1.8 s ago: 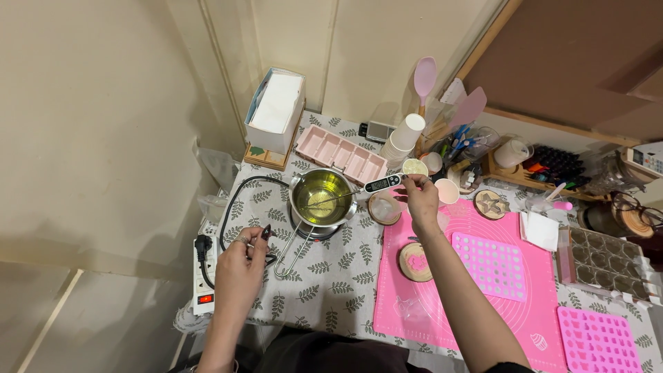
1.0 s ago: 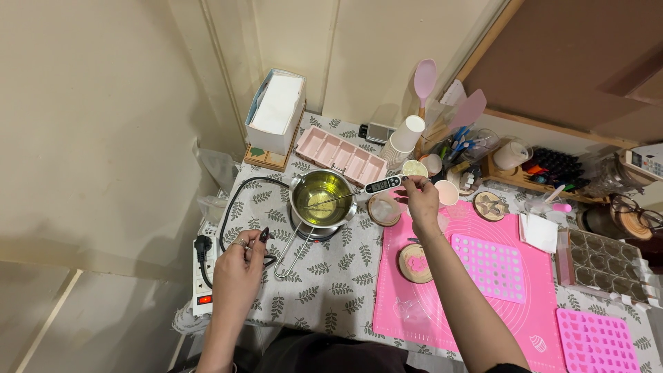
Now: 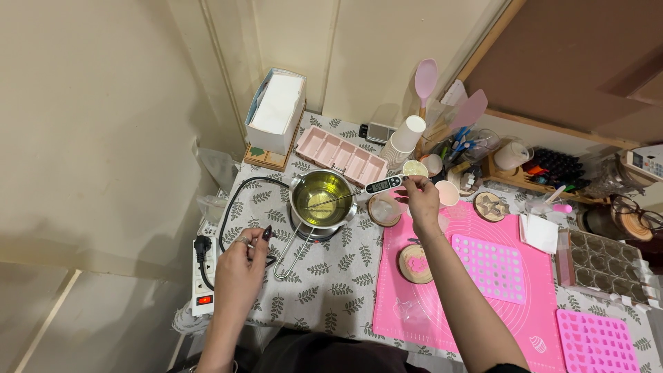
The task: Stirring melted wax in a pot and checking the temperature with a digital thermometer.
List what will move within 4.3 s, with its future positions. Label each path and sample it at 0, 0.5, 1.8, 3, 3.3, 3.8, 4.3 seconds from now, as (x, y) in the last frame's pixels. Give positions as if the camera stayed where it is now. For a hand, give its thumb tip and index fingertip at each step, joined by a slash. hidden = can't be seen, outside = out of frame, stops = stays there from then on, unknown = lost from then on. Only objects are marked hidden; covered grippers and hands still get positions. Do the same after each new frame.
left hand: (265, 238)/(263, 237) (266, 239)/(263, 235) (266, 246)/(262, 242) (266, 247)/(264, 247) stops

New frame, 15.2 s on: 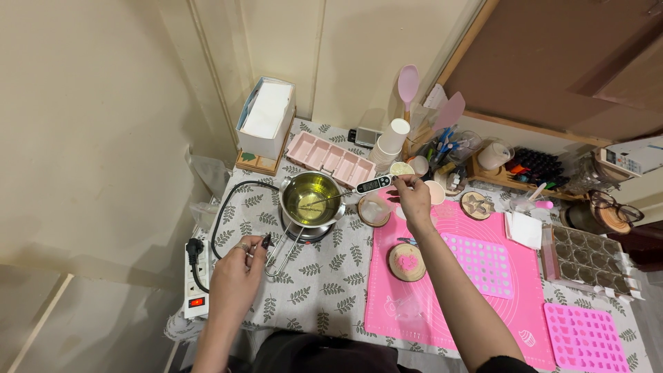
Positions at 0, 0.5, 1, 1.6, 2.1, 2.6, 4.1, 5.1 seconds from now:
digital probe thermometer: (369, 185) (370, 185) (370, 185) (368, 185) (368, 184) (368, 183) (381, 193) (387, 195)
right hand: (397, 180)/(395, 180) (397, 180)/(396, 180) (397, 181)/(396, 180) (397, 177)/(395, 179) (388, 179)/(395, 176) (385, 182)/(382, 172) (396, 189)/(396, 178) (407, 192)/(407, 180)

